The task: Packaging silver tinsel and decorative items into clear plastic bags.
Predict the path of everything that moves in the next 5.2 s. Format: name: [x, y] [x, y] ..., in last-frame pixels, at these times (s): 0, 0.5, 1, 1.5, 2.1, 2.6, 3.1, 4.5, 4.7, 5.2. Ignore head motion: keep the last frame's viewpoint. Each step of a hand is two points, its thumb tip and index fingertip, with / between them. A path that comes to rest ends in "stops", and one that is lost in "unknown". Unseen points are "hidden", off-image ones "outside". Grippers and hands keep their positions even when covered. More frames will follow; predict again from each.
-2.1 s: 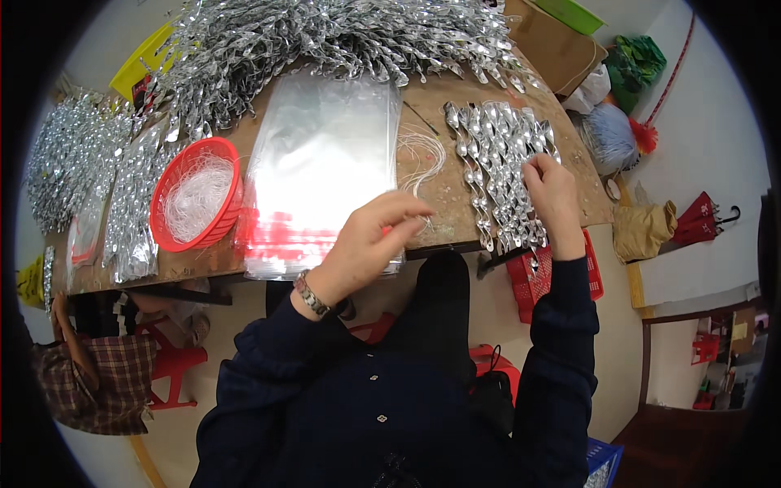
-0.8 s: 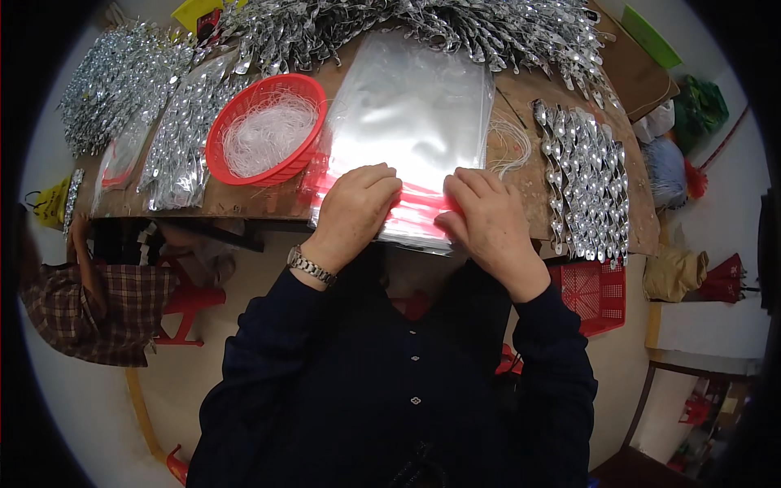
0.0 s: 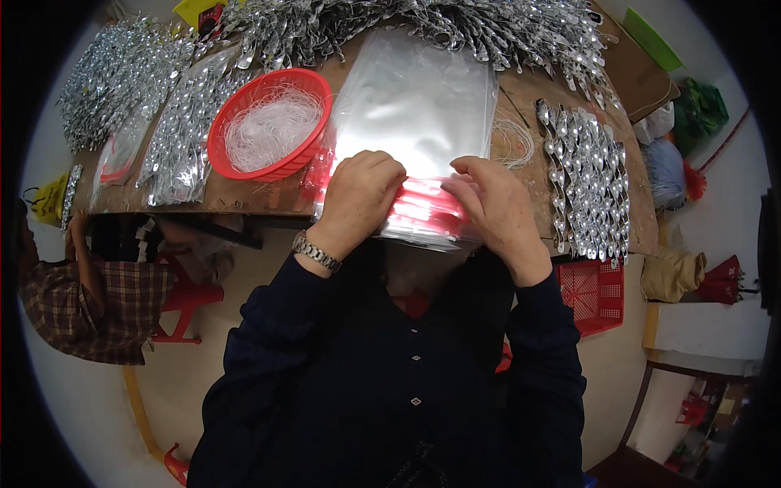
clear plastic bag with red strip: [415, 115] [416, 109] [416, 108] [415, 117] [413, 117] [422, 114] [440, 105] [532, 340] stops
left hand: [399, 180]/[396, 175] [409, 167]/[405, 160] [414, 168]/[411, 165] [405, 195]/[415, 187] [401, 204]/[414, 197] [391, 180]/[393, 175] [356, 144]/[359, 136] [544, 310]/[535, 315] [538, 309]/[528, 312] [531, 321]/[521, 321]
right hand: [456, 179]/[463, 169] [477, 147]/[480, 137] [486, 177]/[509, 138] [445, 225]/[441, 204] [440, 215]/[451, 176] [473, 194]/[473, 179] [565, 143]/[562, 132] [621, 309]/[607, 309] [626, 282]/[623, 279] [619, 241]/[625, 243]

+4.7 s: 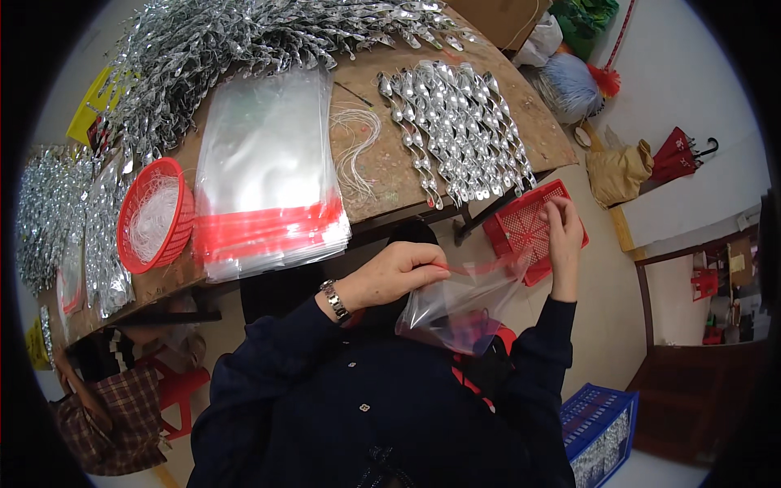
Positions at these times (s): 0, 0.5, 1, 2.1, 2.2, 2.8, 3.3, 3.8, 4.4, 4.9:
clear plastic bag with red strip: [461, 305] [462, 304] [456, 299] [444, 305] [444, 305] [440, 295] [450, 289] stops
small bundle of silver spirals: [510, 132] [507, 128] [512, 121] [491, 123] [491, 124] [495, 131] [497, 130] [498, 131] [499, 124] [500, 123]
right hand: [549, 204]/[546, 203] [524, 168]/[534, 166] [535, 165]/[539, 164] [491, 162]/[492, 161] [492, 164]/[494, 165] [471, 177]/[477, 180] [524, 152]/[527, 154] [514, 148]/[521, 152] [506, 138]/[519, 145] [509, 139]/[519, 140]

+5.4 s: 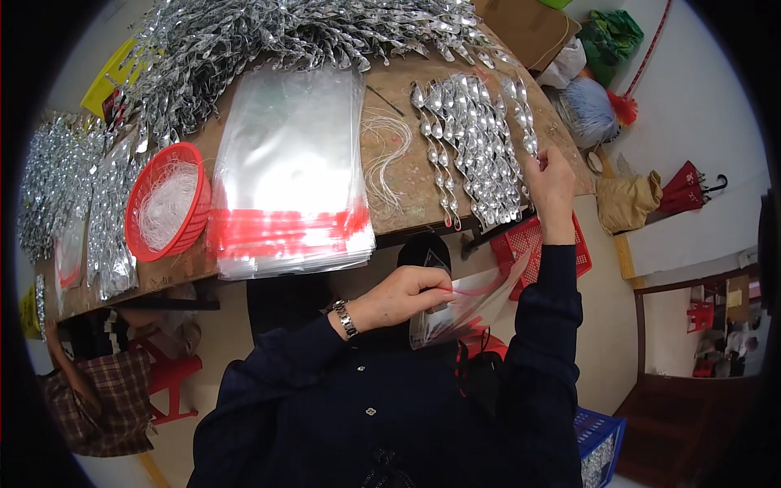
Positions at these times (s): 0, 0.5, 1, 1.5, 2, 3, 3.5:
clear plastic bag with red strip: [464, 310] [463, 310] [464, 300] [458, 280] [463, 275] [480, 258] [479, 256]
small bundle of silver spirals: [528, 134] [501, 136] [506, 149] [517, 156] stops
left hand: [450, 297]/[446, 303] [449, 297]/[443, 304] [451, 288]/[446, 292] [440, 253]/[440, 259] [444, 244]/[438, 251] [461, 227]/[456, 230] [461, 228]/[453, 231]
right hand: [535, 159]/[541, 160] [508, 166]/[516, 164] [510, 166]/[519, 162] [522, 257]/[521, 244] [526, 265]/[524, 259] [558, 223]/[553, 219] [551, 216]/[547, 212]

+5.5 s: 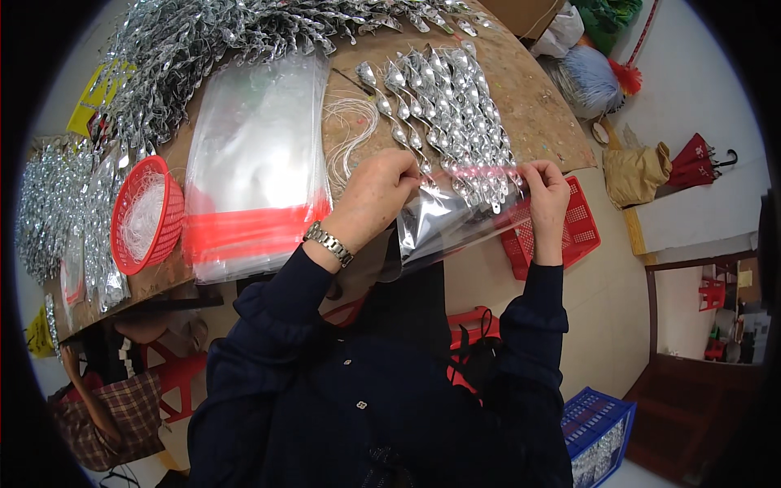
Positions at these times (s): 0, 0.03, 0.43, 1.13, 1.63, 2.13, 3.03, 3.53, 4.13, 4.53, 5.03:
clear plastic bag with red strip: [458, 222] [458, 222] [462, 212] [466, 198] [467, 193] [467, 187] [465, 182] [467, 180] [470, 171] [470, 172] [459, 165]
batch of silver spiral ornaments: [449, 124] [449, 124] [449, 124] [449, 124] [449, 124] [449, 124] [449, 124] [449, 124] [449, 124] [449, 124] [442, 108]
left hand: [413, 180]/[406, 180] [413, 179]/[406, 179] [411, 172]/[405, 170] [409, 155]/[403, 153] [410, 148]/[403, 149] [404, 134]/[398, 134] [398, 115]/[393, 116] [403, 108]/[398, 109] stops
right hand: [527, 166]/[524, 168] [527, 165]/[524, 168] [523, 154]/[523, 157] [515, 130]/[514, 133] [511, 120]/[512, 124] [503, 109]/[504, 115] [505, 105]/[507, 109] [499, 94]/[502, 99] [497, 87]/[499, 91] [498, 73]/[500, 75] [439, 34]/[440, 33]

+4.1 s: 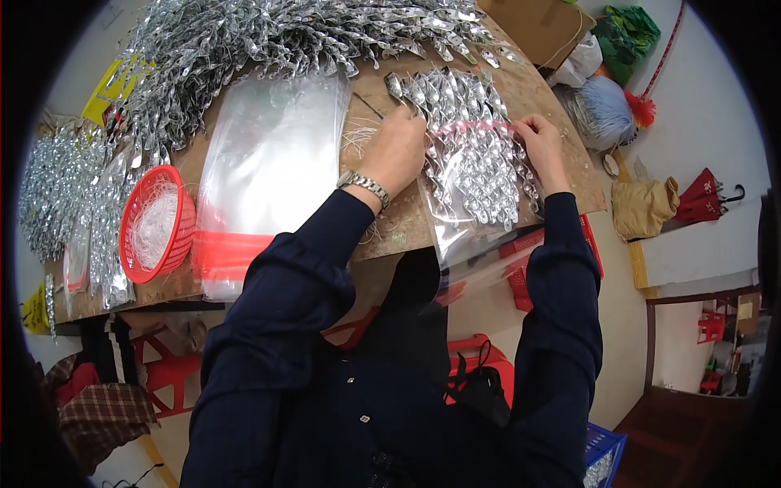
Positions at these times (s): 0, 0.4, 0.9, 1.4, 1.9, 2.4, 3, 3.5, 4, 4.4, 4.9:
clear plastic bag with red strip: [480, 207] [480, 210] [470, 203] [467, 212] [454, 222] [458, 223] [456, 229] [453, 233] [462, 236] stops
batch of silver spiral ornaments: [470, 144] [470, 144] [459, 147] [462, 166] [453, 170] [462, 186] [461, 194] [460, 206] [464, 213] [466, 219] [462, 223]
right hand: [512, 123]/[514, 126] [515, 108]/[516, 109] [459, 64]/[460, 62] [468, 100]/[467, 99] [425, 80]/[430, 79] [410, 81]/[413, 80] [404, 91]/[400, 81] [418, 102]/[417, 104] [446, 89]/[445, 91] [466, 111]/[467, 125] [461, 114]/[466, 127]

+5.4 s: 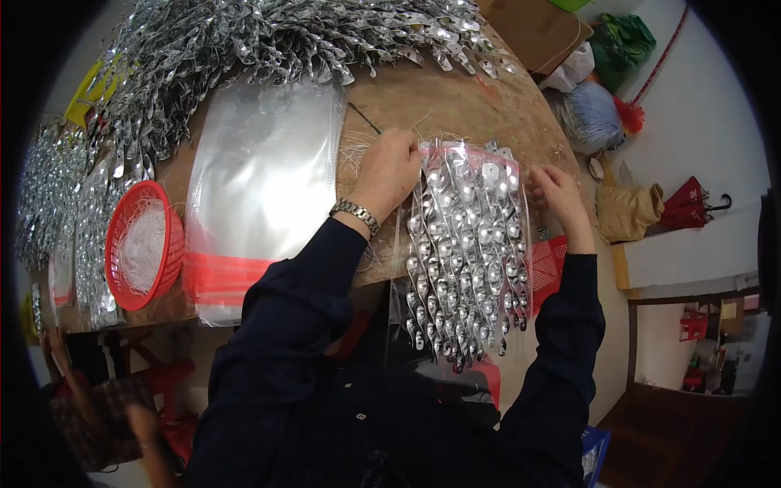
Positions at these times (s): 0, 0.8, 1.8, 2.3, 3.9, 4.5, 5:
clear plastic bag with red strip: [461, 261] [462, 264] [488, 309] [439, 413] [146, 108] [265, 233] [259, 224]
batch of silver spiral ornaments: [466, 251] [466, 245] [478, 308] [421, 414] [140, 118] [253, 211] [248, 203]
left hand: [415, 152]/[409, 153] [415, 138]/[407, 140] [405, 273]/[405, 280] [241, 422]/[257, 429] unknown
right hand: [531, 168]/[525, 176] [542, 186]/[537, 192] [611, 280]/[601, 279] [698, 324]/[680, 311] unknown

